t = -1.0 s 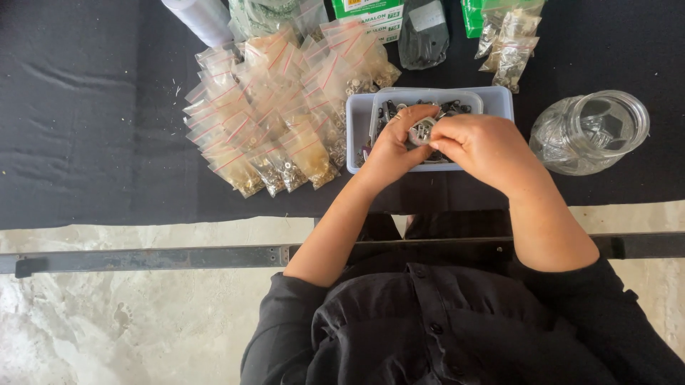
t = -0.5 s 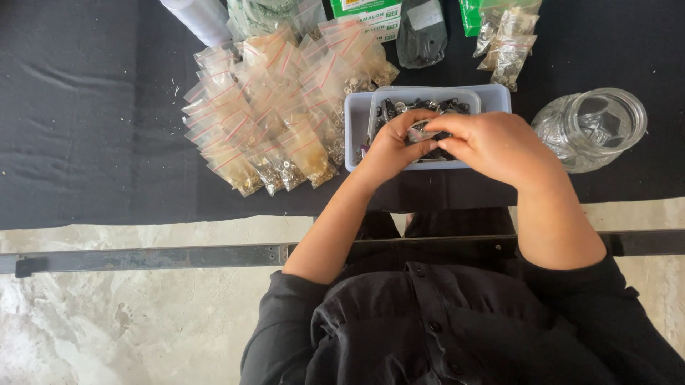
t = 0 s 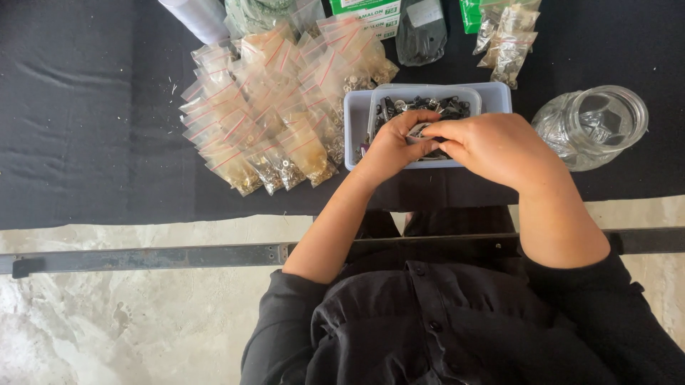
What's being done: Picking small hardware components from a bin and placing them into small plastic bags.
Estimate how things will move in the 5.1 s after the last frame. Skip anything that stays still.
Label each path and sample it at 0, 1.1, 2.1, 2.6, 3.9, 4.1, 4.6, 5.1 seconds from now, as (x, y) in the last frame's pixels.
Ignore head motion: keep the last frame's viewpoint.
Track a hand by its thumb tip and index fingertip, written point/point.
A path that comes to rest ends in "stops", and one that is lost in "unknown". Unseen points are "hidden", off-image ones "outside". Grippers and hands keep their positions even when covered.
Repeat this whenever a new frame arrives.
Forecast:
left hand: (442, 149)/(439, 116) (437, 141)/(440, 109) (441, 143)/(437, 120) (446, 146)/(441, 121) (436, 136)/(436, 117) (436, 136)/(436, 119) (437, 136)/(438, 117) (442, 141)/(438, 120)
right hand: (446, 146)/(433, 138) (467, 111)/(466, 94) (430, 120)/(429, 115) (447, 128)/(430, 125) (465, 121)/(453, 119) (454, 159)/(445, 156) (429, 200)/(439, 200) (437, 125)/(434, 112)

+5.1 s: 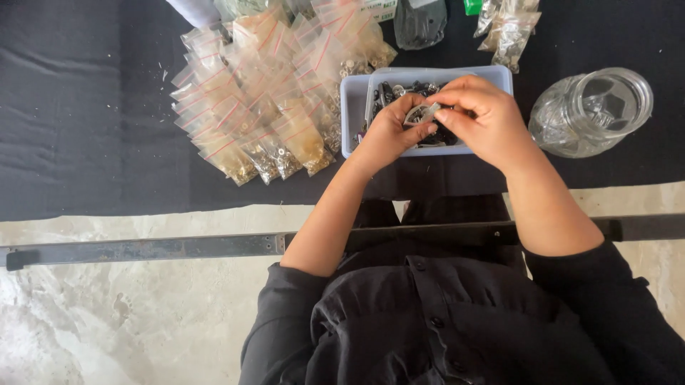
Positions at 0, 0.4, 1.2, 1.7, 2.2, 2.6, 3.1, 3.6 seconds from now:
right hand: (434, 112)/(431, 99) (423, 121)/(428, 105) (433, 128)/(429, 118) (436, 124)/(434, 123) (470, 104)/(448, 99) (444, 107)/(421, 97) (452, 110)/(429, 103) (449, 115)/(430, 113)

